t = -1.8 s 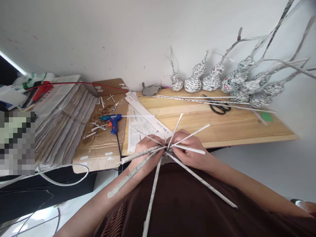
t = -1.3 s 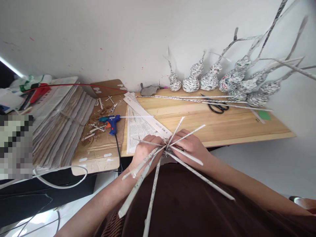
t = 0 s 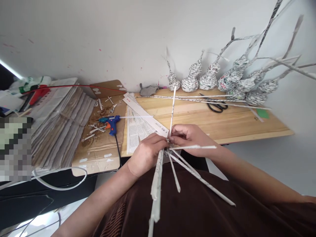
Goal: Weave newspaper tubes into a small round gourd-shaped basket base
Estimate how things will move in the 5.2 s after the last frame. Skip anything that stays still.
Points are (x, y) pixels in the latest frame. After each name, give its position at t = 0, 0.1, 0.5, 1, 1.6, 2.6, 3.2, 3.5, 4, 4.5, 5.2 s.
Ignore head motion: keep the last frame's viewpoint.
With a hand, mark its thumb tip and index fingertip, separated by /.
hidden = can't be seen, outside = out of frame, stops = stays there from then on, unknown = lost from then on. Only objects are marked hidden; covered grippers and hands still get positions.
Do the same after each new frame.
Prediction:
right hand: (170, 139)/(171, 142) (171, 139)/(171, 142) (172, 140)/(169, 142) (170, 142)/(169, 143) (173, 149)/(168, 148) (169, 139)/(166, 140) (171, 148)/(167, 149) (173, 153)/(168, 156) (176, 151)/(170, 151) (172, 142)/(171, 143) (176, 149)/(172, 152)

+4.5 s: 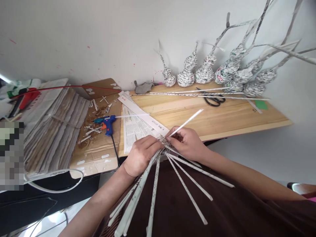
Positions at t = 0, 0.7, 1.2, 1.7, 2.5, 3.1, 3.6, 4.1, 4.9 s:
left hand: (164, 151)/(165, 148) (164, 145)/(166, 145) (164, 141)/(165, 142) (163, 140)/(165, 141) (166, 146)/(169, 144) (164, 142)/(168, 143) (164, 144)/(168, 143) (165, 143)/(165, 142) (160, 136)/(161, 135)
right hand: (168, 139)/(167, 141) (172, 146)/(168, 150) (166, 147)/(166, 146) (170, 140)/(167, 141) (168, 135)/(168, 137) (174, 151)/(165, 134) (169, 145)/(165, 140) (172, 144)/(166, 142) (172, 147)/(166, 146)

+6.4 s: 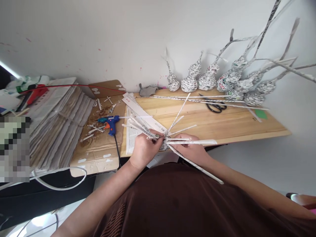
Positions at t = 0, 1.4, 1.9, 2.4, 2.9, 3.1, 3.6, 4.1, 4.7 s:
left hand: (161, 136)/(163, 136) (160, 139)/(162, 141) (160, 139)/(161, 141) (162, 140)/(162, 143) (159, 140)/(161, 141) (160, 139)/(162, 141) (163, 140)/(165, 140) (162, 140)/(166, 142) (162, 147)/(166, 148)
right hand: (171, 143)/(171, 142) (168, 138)/(168, 139) (170, 137)/(169, 135) (167, 137)/(165, 135) (168, 138)/(166, 139) (170, 140)/(165, 143) (168, 135)/(167, 138) (169, 130)/(169, 134) (167, 131)/(167, 135)

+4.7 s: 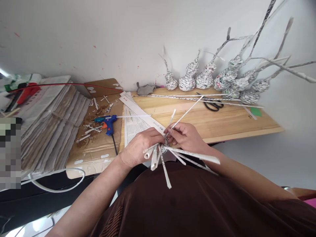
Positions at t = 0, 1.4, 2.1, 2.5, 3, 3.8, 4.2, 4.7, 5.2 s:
partly woven newspaper-tube basket with long spokes: (163, 145) (160, 146) (159, 147) (162, 147) (163, 147) (167, 148) stops
left hand: (162, 146)/(166, 147) (160, 141)/(162, 137) (161, 143)/(159, 143) (161, 143)/(162, 142) (162, 144)/(164, 143) (165, 147)/(164, 148) (166, 149)/(166, 150) (166, 149)/(166, 150) (167, 151)/(171, 149)
right hand: (166, 130)/(166, 134) (165, 141)/(164, 138) (161, 146)/(161, 146) (167, 144)/(166, 149) (171, 143)/(170, 146) (171, 139)/(175, 140) (169, 145)/(172, 142) (174, 148)/(170, 147) (172, 142)/(173, 139)

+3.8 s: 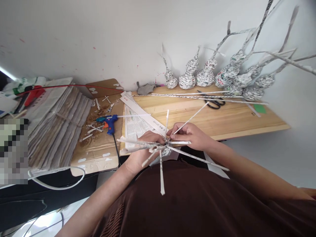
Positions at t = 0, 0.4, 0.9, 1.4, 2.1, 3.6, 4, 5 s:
left hand: (164, 146)/(163, 146) (166, 148)/(165, 149) (165, 148)/(165, 149) (166, 149)/(170, 148) (166, 146)/(166, 145) (165, 147)/(168, 147) (163, 141)/(165, 143) (164, 149)/(162, 144)
right hand: (170, 138)/(174, 138) (168, 143)/(171, 141) (173, 147)/(168, 145) (171, 141)/(172, 138) (167, 152)/(171, 141) (170, 146)/(171, 146) (171, 140)/(169, 142) (168, 138)/(162, 139)

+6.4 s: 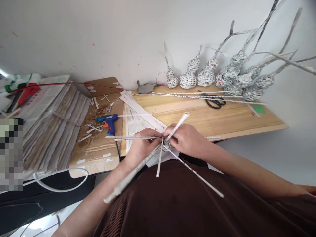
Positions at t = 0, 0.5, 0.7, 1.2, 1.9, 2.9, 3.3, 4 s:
right hand: (170, 137)/(166, 139) (170, 136)/(168, 138) (169, 136)/(166, 138) (171, 137)/(169, 140) (174, 134)/(175, 136) (172, 140)/(173, 139) (174, 141)/(172, 141) (166, 146)/(166, 144)

